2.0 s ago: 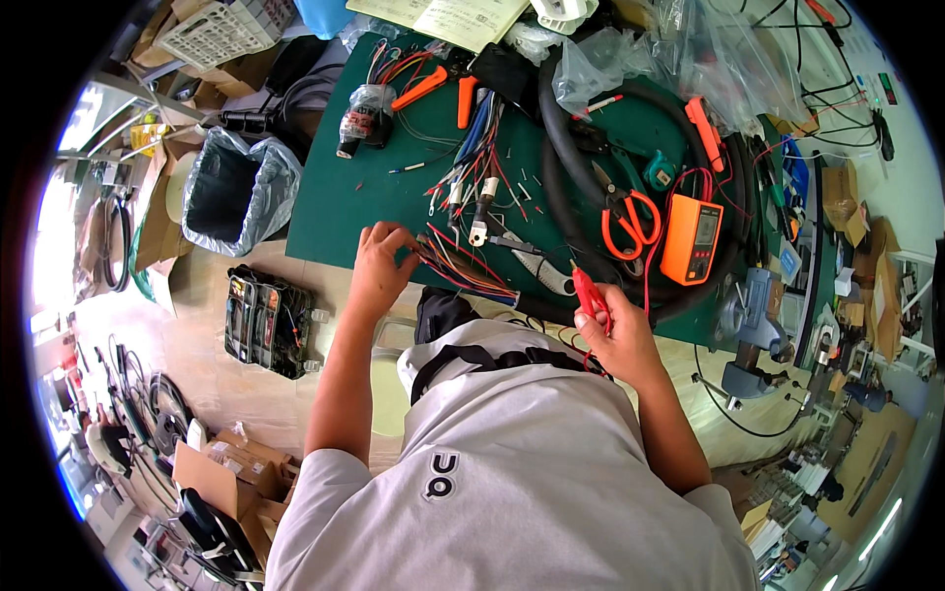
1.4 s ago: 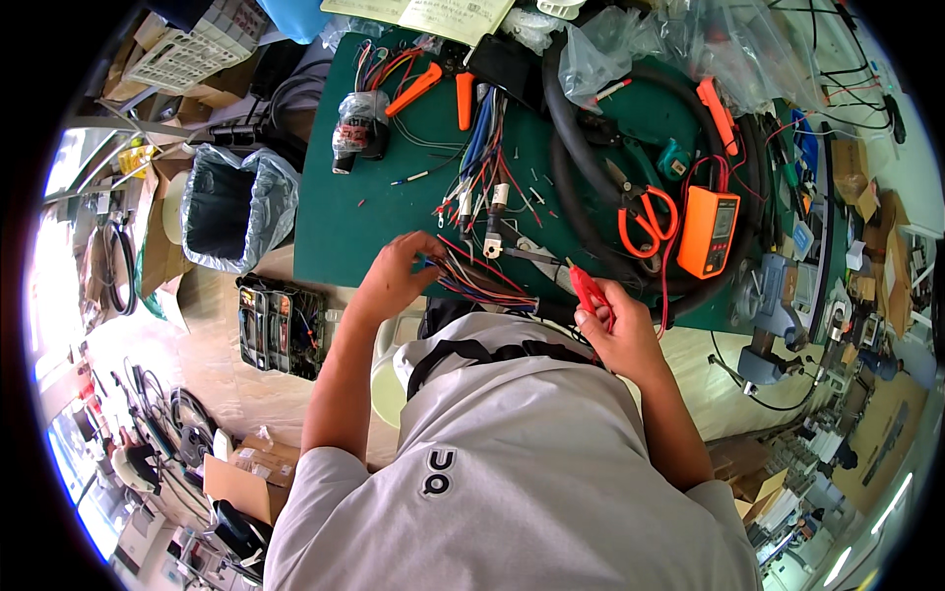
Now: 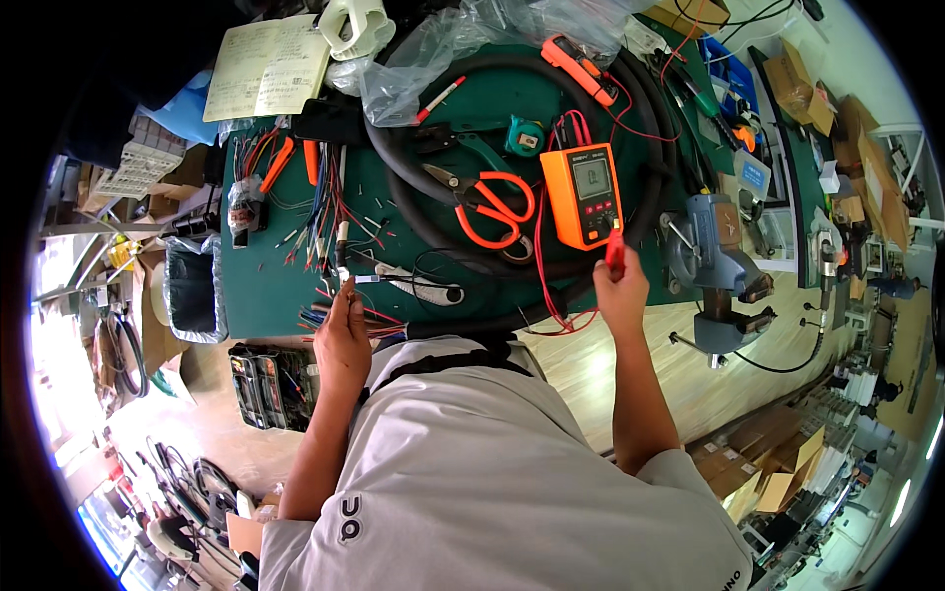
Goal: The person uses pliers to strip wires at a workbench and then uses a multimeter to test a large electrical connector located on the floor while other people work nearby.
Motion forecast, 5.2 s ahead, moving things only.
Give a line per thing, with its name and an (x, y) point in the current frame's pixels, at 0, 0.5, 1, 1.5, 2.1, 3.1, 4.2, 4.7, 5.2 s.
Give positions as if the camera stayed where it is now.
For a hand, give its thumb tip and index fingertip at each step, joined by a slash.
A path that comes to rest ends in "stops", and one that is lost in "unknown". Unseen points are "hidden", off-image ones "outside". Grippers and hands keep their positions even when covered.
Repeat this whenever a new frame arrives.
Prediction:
red test clip with leads: (614, 254) (511, 255) (405, 297) (403, 298) (397, 296) (402, 298) (396, 297) (362, 288) (361, 287)
cable end with multicolored wires: (362, 319) (351, 325) (328, 331) (332, 328) (328, 321) (329, 324) (325, 323) (357, 319) (363, 320)
left hand: (356, 301)/(354, 281) (362, 313)/(361, 302) (377, 320)/(379, 306) (387, 313)/(387, 297) (387, 299)/(394, 295) (376, 301)/(387, 294) (376, 302)/(395, 293) (344, 298)/(372, 290) (345, 296)/(369, 293)
right hand: (599, 263)/(611, 249) (524, 276)/(515, 239) (425, 297)/(405, 277) (427, 296)/(406, 277) (422, 307)/(396, 283) (414, 300)/(414, 278) (439, 267)/(440, 242) (568, 263)/(592, 234) (567, 229)/(626, 191)

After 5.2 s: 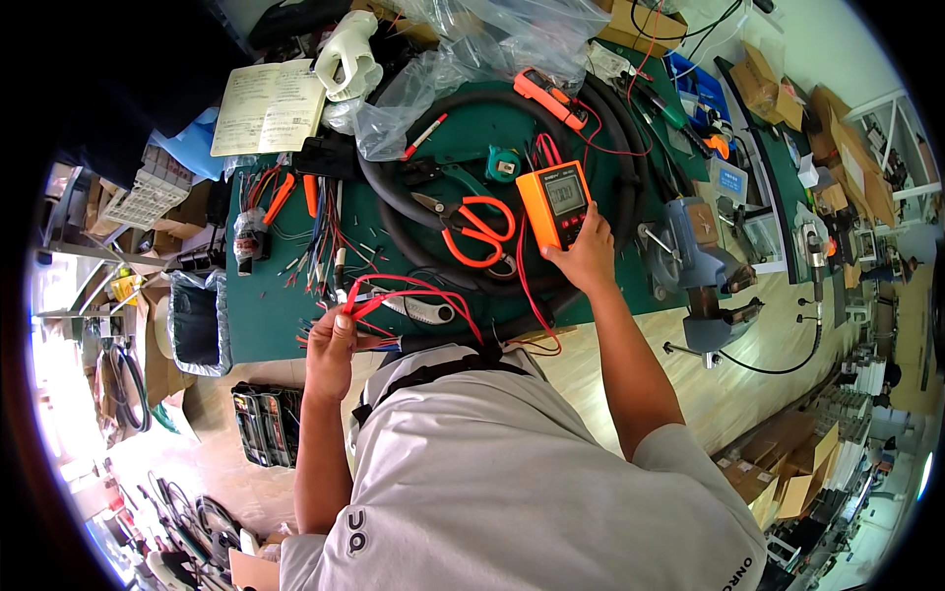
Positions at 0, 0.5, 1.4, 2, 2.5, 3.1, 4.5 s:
red test clip with leads: (357, 303) (353, 306) (356, 318) (399, 302) (375, 342) (353, 341) (341, 326)
cable end with multicolored wires: (359, 334) (360, 334) (319, 339) (345, 346) (343, 343) (337, 339) (343, 349)
left hand: (342, 311)/(364, 310) (337, 315)/(361, 317) (346, 329)/(367, 317) (327, 342)/(333, 323) (316, 351)/(331, 343) (317, 352)/(336, 343) (328, 345)/(330, 328)
right hand: (548, 247)/(600, 205) (527, 261)/(599, 228) (370, 329)/(376, 296) (400, 318)/(406, 309) (389, 355)/(388, 335) (368, 339)/(366, 326) (356, 336)/(363, 325)

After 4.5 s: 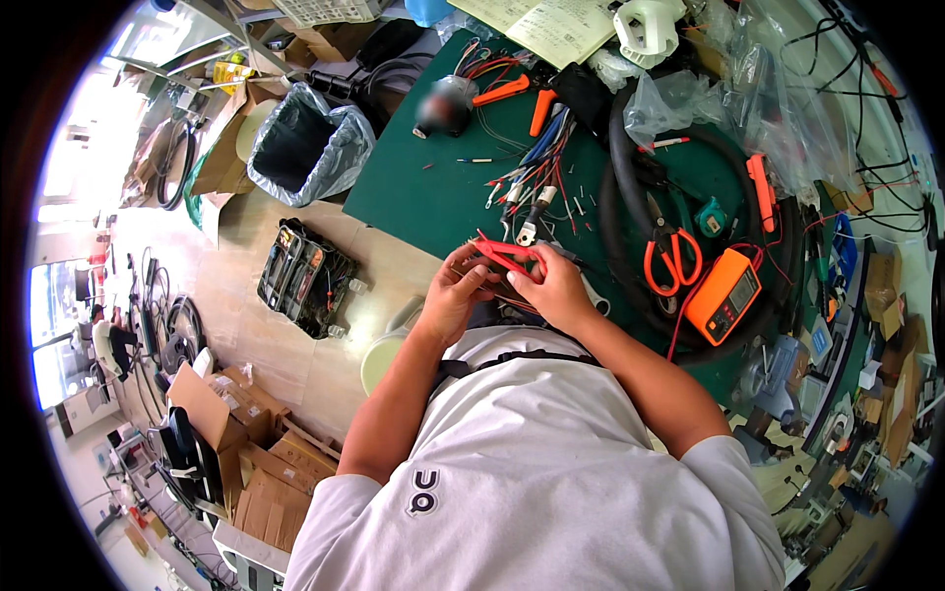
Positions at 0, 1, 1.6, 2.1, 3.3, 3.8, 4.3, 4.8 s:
red test clip with leads: (503, 254) (583, 245) (572, 260) (558, 244) (528, 224) stops
orange multimeter: (723, 295) (723, 295) (723, 295) (723, 295) (723, 295) (723, 295) (727, 293) (695, 259)
cable end with multicolored wires: (490, 276) (492, 267) (494, 262) (525, 267) (541, 278) stops
left hand: (484, 265)/(486, 246) (544, 262)/(549, 249) (547, 260)/(565, 261) (544, 249)/(554, 241) (514, 228)/(533, 244) stops
right hand: (515, 274)/(524, 266) (610, 256)/(618, 257) (596, 270)/(609, 272) (582, 262)/(594, 267) (678, 344)/(708, 329) (676, 341)/(708, 332) (697, 302)/(746, 310) (648, 270)/(724, 281)

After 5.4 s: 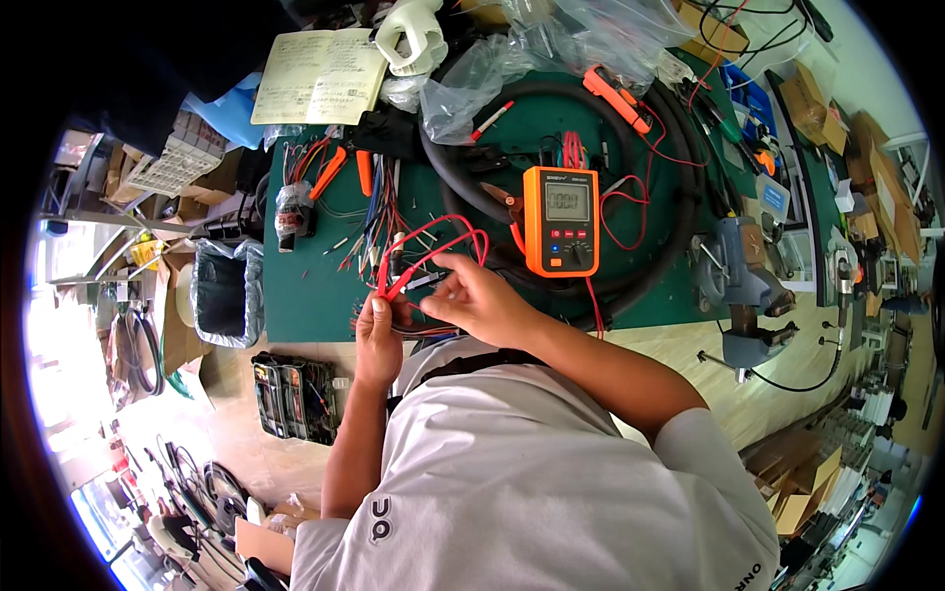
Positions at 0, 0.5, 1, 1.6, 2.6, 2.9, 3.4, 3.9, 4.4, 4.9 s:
red test clip with leads: (390, 282) (445, 273) (488, 303) (469, 300) (479, 287) (469, 277) (450, 281) (510, 311) (518, 303) (531, 316)
left hand: (374, 297)/(401, 299) (371, 295)/(391, 283) (391, 284)/(392, 293) (369, 271)/(379, 287) (383, 272)/(394, 281) (395, 270)/(401, 282) (399, 274)/(403, 282) (370, 318)/(359, 302) (392, 321)/(401, 323) (384, 323)/(384, 329)
right hand: (429, 307)/(435, 264) (460, 241)/(451, 254) (504, 264)/(496, 276) (453, 266)/(449, 262) (457, 283)/(476, 287) (451, 286)/(470, 282) (432, 291)/(451, 278) (490, 275)/(489, 259) (505, 261)/(502, 249) (530, 267)/(521, 256)

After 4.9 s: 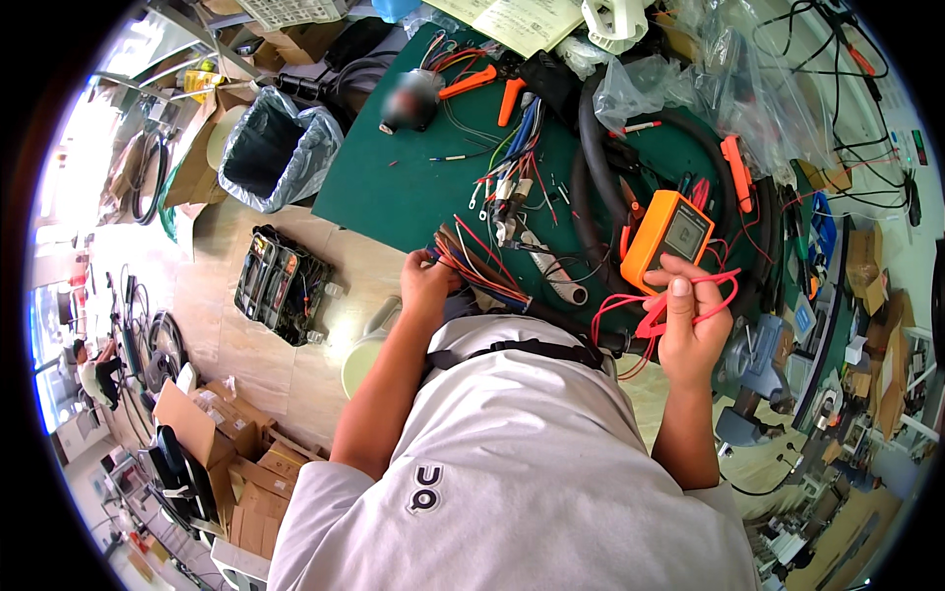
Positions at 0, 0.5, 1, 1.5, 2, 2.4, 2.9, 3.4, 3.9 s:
red test clip with leads: (654, 316) (541, 273) (527, 274) (533, 237) (513, 231) (519, 229) (502, 225) (492, 217) (493, 215)
cable end with multicolored wires: (475, 269) (471, 269) (471, 261) (471, 246) (470, 237) (473, 230) (503, 244) (523, 253) (527, 254)
left hand: (450, 252)/(444, 258) (501, 292)/(509, 280) (517, 290)/(527, 278) (513, 278)/(526, 244) (501, 261)/(520, 253) (502, 257)/(520, 255) (494, 236)/(516, 242) (485, 230)/(507, 239) (486, 232)/(505, 236)
right hand: (681, 276)/(665, 262) (578, 212)/(559, 220) (533, 227)/(529, 229) (507, 230)/(513, 225) (491, 228)/(502, 222) (496, 224)/(506, 219) (638, 291)/(653, 263) (632, 316)/(645, 286) (629, 316)/(637, 296)

